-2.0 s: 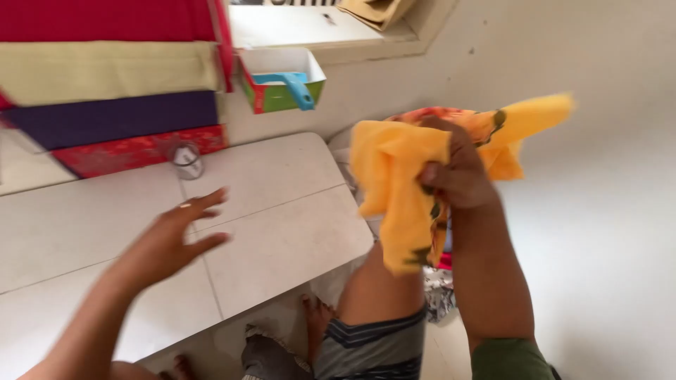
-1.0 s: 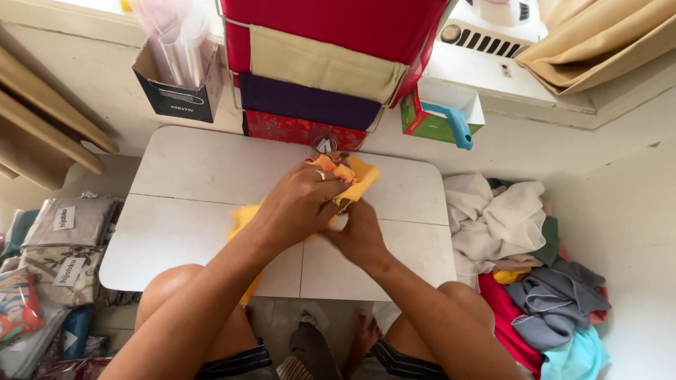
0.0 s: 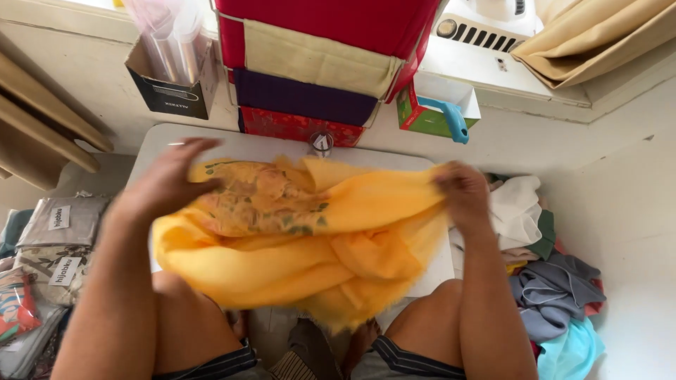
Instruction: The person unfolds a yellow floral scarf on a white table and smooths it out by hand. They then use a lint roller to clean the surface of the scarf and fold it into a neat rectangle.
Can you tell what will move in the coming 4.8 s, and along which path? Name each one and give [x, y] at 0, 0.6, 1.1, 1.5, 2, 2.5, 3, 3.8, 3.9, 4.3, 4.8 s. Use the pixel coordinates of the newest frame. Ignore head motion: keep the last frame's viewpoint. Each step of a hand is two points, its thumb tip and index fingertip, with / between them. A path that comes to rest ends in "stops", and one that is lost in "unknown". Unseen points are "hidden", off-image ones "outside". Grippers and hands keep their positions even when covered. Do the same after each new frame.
yellow floral scarf: [308, 234] [292, 201] [255, 214] [278, 233] [298, 226] [302, 218] [294, 241] [302, 221] [291, 214] [267, 213] [291, 231]
left hand: [218, 188]/[218, 141] [227, 117]/[235, 115] [159, 131]/[162, 132] [302, 203]/[304, 202] [288, 207]/[276, 206] [238, 187]/[238, 179] [311, 213]/[314, 194] [248, 151]/[258, 160] [198, 126]/[211, 142] outside [239, 188]/[235, 204]
right hand: [436, 179]/[438, 182] [399, 169]/[390, 158] [416, 180]/[406, 181] [369, 235]/[368, 177] [415, 200]/[412, 197] [465, 173]/[469, 175] [323, 234]/[329, 203] [389, 193]/[402, 170] [396, 208]/[401, 168] [427, 259]/[416, 208] [451, 238]/[459, 235]

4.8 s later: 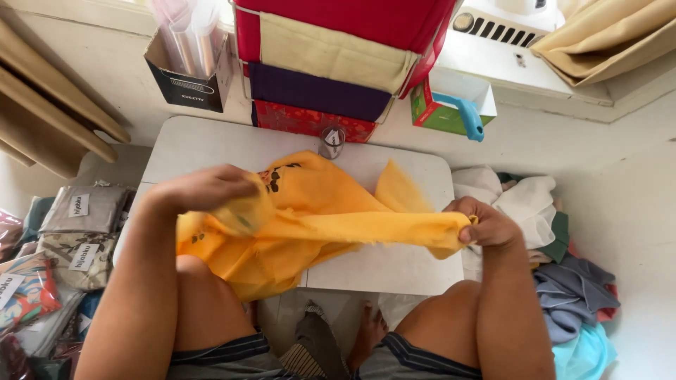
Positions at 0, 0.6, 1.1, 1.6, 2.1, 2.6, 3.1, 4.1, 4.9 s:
yellow floral scarf: [301, 227] [313, 213] [324, 220] [320, 217] [318, 220] [318, 226] [318, 227] [320, 219] [324, 221]
left hand: [251, 183]/[246, 199] [283, 149]/[290, 153] [312, 174]/[315, 177] [318, 170]/[317, 193] [313, 170]/[319, 191] [339, 213]/[326, 209] [336, 189]/[315, 217] [327, 184]/[311, 167] [334, 190]/[333, 188]
right hand: [461, 239]/[470, 237] [386, 227]/[385, 207] [389, 180]/[389, 173] [390, 163]/[386, 161] [375, 182]/[379, 186] [364, 234]/[359, 191] [353, 212]/[351, 187] [372, 172]/[367, 180] [356, 175]/[344, 194]

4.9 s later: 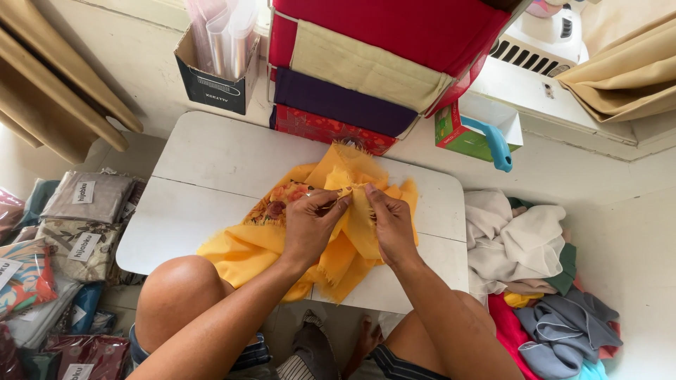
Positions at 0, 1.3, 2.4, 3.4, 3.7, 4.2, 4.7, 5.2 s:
yellow floral scarf: [336, 232] [327, 237] [291, 249] [353, 264] [332, 284] [363, 259] [365, 251] [375, 249]
left hand: [349, 201]/[348, 199] [307, 234]/[308, 195] [99, 149]/outside [305, 166]/[300, 100] [344, 205]/[348, 152] [343, 238]/[338, 217] [317, 215]/[322, 210] [309, 217]/[323, 218]
right hand: [372, 188]/[358, 205] [326, 217]/[335, 186] [391, 253]/[404, 250] [505, 206]/[530, 162] [345, 217]/[351, 201] [471, 160]/[473, 159] [542, 164]/[546, 163] [550, 162]/[551, 166]

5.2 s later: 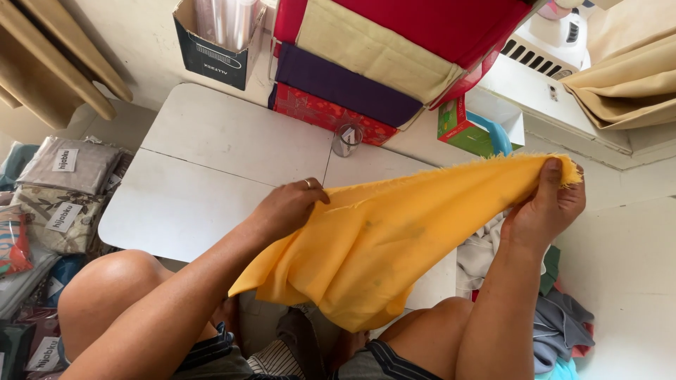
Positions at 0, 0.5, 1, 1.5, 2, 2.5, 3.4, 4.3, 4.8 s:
yellow floral scarf: [375, 237] [370, 207] [349, 195] [376, 209] [394, 217] [336, 229] [399, 212] [370, 219] [371, 202]
left hand: [309, 201]/[323, 204] [292, 155]/[295, 156] [300, 227]/[265, 215] [301, 241]/[283, 227] [251, 193]/[239, 191] [318, 219]/[311, 212] [304, 241]/[279, 247] [272, 174]/[275, 153] [223, 142]/[231, 133]
right hand: [559, 161]/[559, 164] [563, 164]/[563, 163] [572, 165]/[575, 161] [664, 204]/[656, 202] [675, 248]/[669, 236] [335, 259]/[349, 179] [494, 175]/[490, 163] [463, 190]/[459, 188] [496, 191]/[494, 172]

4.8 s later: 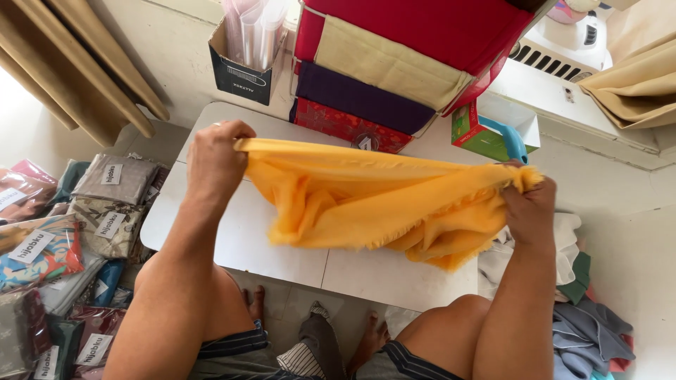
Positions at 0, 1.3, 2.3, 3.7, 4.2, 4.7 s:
yellow floral scarf: [380, 201] [386, 199] [404, 206] [404, 196] [385, 216] [365, 226]
left hand: [243, 147]/[250, 138] [366, 222]/[365, 214] [344, 179]/[348, 190] [253, 156]/[260, 141] [282, 197]/[279, 187] [328, 205]/[323, 211]
right hand: [504, 187]/[501, 169] [472, 187]/[474, 181] [497, 185]/[498, 179] [525, 192]/[535, 175] [464, 223]/[481, 177] [363, 216]/[360, 209]

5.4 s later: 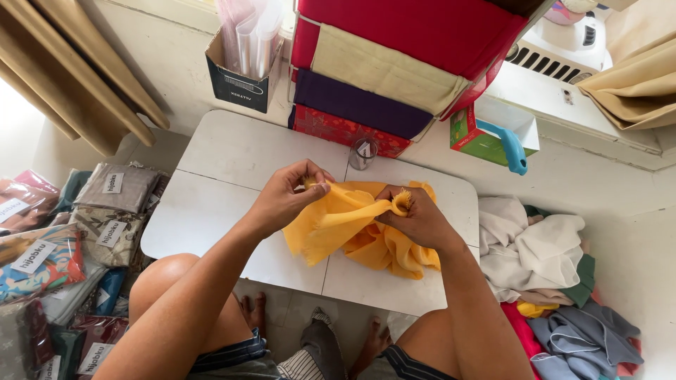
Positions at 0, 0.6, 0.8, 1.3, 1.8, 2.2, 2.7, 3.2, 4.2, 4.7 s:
left hand: [328, 188]/[325, 186] [325, 183]/[324, 181] [323, 177]/[325, 179] [337, 204]/[328, 192] [333, 208]/[318, 176] [336, 210]/[332, 177] [328, 188]/[326, 189] [342, 206]/[338, 196] [340, 200]/[336, 191] [339, 198]/[343, 204]
right hand: [371, 216]/[375, 214] [371, 216]/[374, 212] [376, 210]/[375, 184] [377, 199]/[381, 207] [360, 234]/[359, 217] [375, 203]/[376, 192] [387, 201]/[389, 184] [375, 194]/[373, 177] [355, 224]/[357, 221] [349, 207]/[360, 201]

